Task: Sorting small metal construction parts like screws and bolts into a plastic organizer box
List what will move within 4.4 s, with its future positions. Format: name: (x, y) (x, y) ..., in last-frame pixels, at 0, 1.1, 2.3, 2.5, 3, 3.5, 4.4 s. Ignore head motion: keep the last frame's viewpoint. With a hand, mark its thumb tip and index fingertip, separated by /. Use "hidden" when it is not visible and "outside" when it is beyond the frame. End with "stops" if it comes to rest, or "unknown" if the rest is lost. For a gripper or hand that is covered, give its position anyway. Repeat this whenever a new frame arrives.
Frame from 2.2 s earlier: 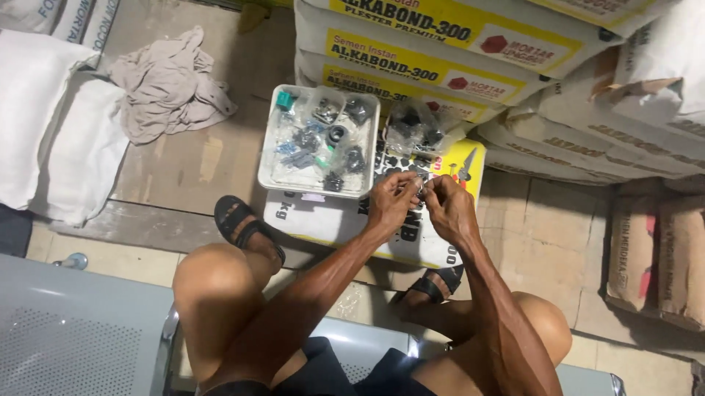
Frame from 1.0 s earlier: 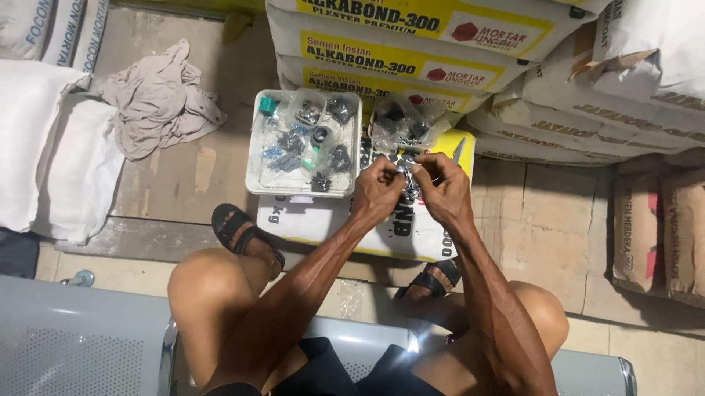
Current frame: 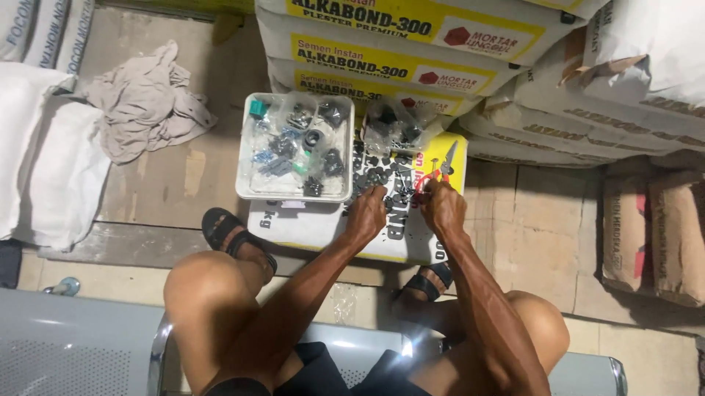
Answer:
left hand: (381, 203)/(388, 196) (371, 219)/(369, 212) (390, 180)/(389, 178) (390, 182)/(388, 179) (395, 185)/(399, 181) (394, 195)/(400, 183) (382, 240)/(379, 236)
right hand: (424, 200)/(423, 194) (402, 193)/(400, 192) (416, 199)/(412, 186) (411, 200)/(407, 189) (407, 189)/(405, 180) (406, 181)/(410, 174) (406, 197)/(402, 193)

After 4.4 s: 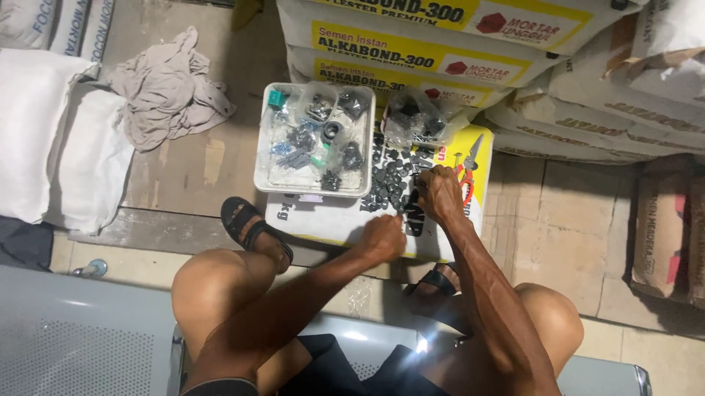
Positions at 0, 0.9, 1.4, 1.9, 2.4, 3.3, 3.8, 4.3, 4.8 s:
small black clip: hidden hidden hidden (428, 197) (416, 180) (428, 175) (412, 161) hidden hidden
left hand: (399, 237)/(396, 232) (399, 200)/(402, 202) (403, 208)/(406, 205) (423, 189)/(422, 185) (409, 170)/(406, 164) (415, 175)/(429, 170) (391, 213)/(386, 217) (400, 212)/(402, 209) (399, 216)/(401, 211)
right hand: (425, 192)/(421, 188) (439, 189)/(438, 183) (438, 190)/(437, 185) (450, 192)/(451, 169) (428, 197)/(422, 178) (433, 171)/(430, 164) (411, 173)/(415, 171) (417, 187)/(418, 187) (447, 189)/(444, 183)

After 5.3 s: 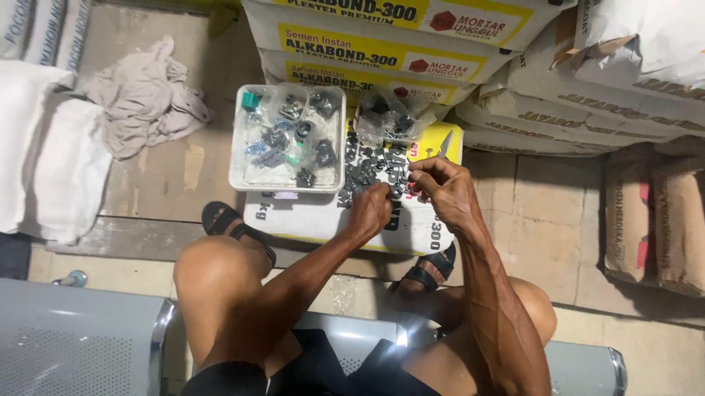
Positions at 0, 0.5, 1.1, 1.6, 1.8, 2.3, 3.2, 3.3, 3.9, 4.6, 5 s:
small black clip: hidden hidden hidden hidden hidden hidden (385, 179) (382, 175) (386, 169) (395, 162) (399, 163)
left hand: (386, 201)/(387, 203) (371, 162)/(374, 163) (388, 170)/(394, 170) (371, 173)/(381, 176) (380, 212)/(379, 215) (382, 204)/(383, 206) (377, 169)/(379, 166) (374, 162)/(375, 160) (381, 167)/(385, 166) (386, 166)/(395, 162) (378, 210)/(379, 204)
right hand: (414, 175)/(410, 169) (394, 180)/(388, 170) (400, 172)/(395, 166) (389, 165)/(390, 162) (386, 171)/(389, 169) (401, 198)/(400, 194) (401, 184)/(397, 164) (396, 187)/(390, 165) (391, 181)/(384, 169) (401, 167)/(400, 165) (401, 170)/(400, 166)

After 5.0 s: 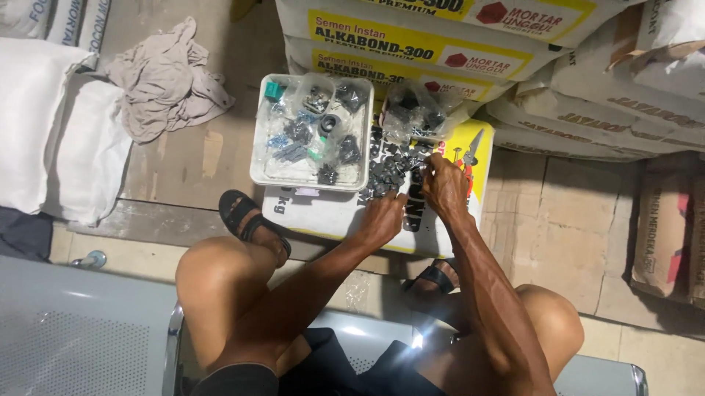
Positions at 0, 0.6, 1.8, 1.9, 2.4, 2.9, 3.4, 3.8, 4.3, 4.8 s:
small black clip: hidden (398, 194) (418, 178) (420, 178) (427, 168) (415, 167) hidden hidden hidden hidden
left hand: (400, 210)/(402, 205) (407, 194)/(411, 195) (409, 168)/(409, 164) (408, 170)/(412, 166) (420, 168)/(427, 165) (398, 205)/(399, 204) (416, 195)/(418, 193) (413, 194)/(413, 195) (406, 197)/(408, 197) (406, 187)/(407, 180)
right hand: (428, 171)/(427, 167) (429, 186)/(427, 183) (426, 183)/(423, 174) (427, 184)/(423, 175) (428, 170)/(428, 163) (411, 173)/(417, 166) (432, 187)/(428, 177) (430, 186)/(429, 183) (431, 182)/(430, 187) (445, 178)/(440, 177)

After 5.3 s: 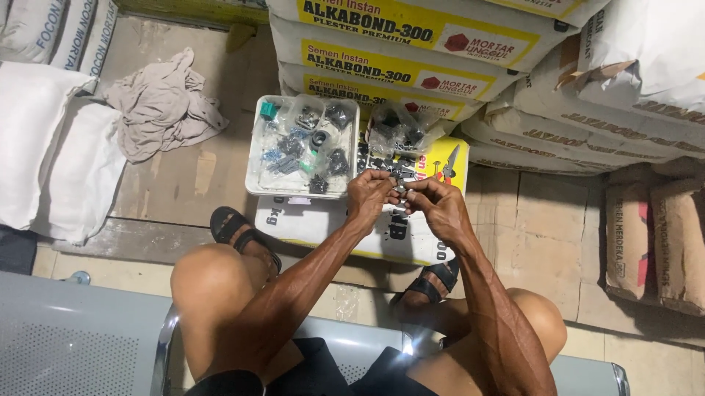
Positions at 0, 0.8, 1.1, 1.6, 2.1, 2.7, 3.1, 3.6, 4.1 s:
small black clip: (400, 189) (397, 188) (412, 176) (414, 179) hidden hidden hidden hidden hidden
left hand: (393, 180)/(389, 176) (391, 184)/(390, 179) (401, 181)/(407, 177) (394, 196)/(395, 195) (382, 222)/(381, 220) (381, 213)/(377, 208) (380, 209)/(379, 211) (392, 193)/(387, 180) (388, 185)/(387, 181)
right hand: (408, 194)/(403, 186) (404, 193)/(400, 186) (413, 183)/(417, 168) (411, 185)/(413, 180) (431, 202)/(424, 191) (420, 201)/(418, 199) (421, 198)/(417, 193) (415, 198)/(412, 186) (405, 195)/(401, 186)

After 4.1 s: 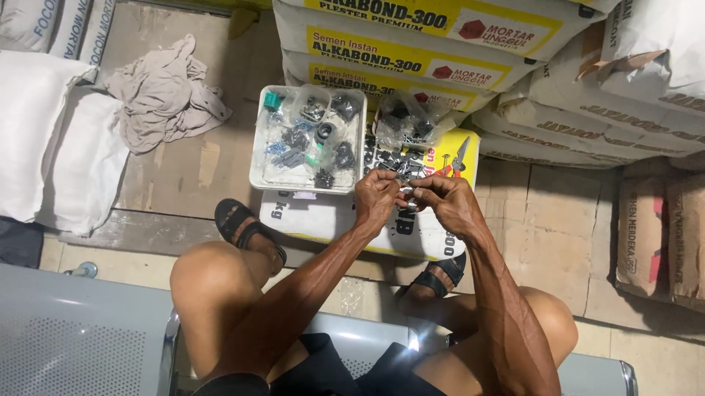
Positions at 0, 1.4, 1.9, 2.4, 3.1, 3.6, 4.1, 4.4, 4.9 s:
small black clip: (405, 187) (415, 171) hidden hidden hidden hidden hidden hidden hidden
left hand: (397, 181)/(395, 176) (388, 215)/(384, 217) (383, 211)/(378, 201) (393, 207)/(392, 204) (388, 200)/(387, 201) (388, 201)/(385, 205) (385, 200)/(388, 200) (388, 200)/(389, 201) (389, 199)/(387, 194)
right hand: (415, 192)/(410, 183) (409, 181)/(412, 172) (419, 192)/(418, 187) (430, 192)/(427, 189) (421, 200)/(416, 196) (410, 200)/(410, 196) (407, 196)/(406, 195) stops

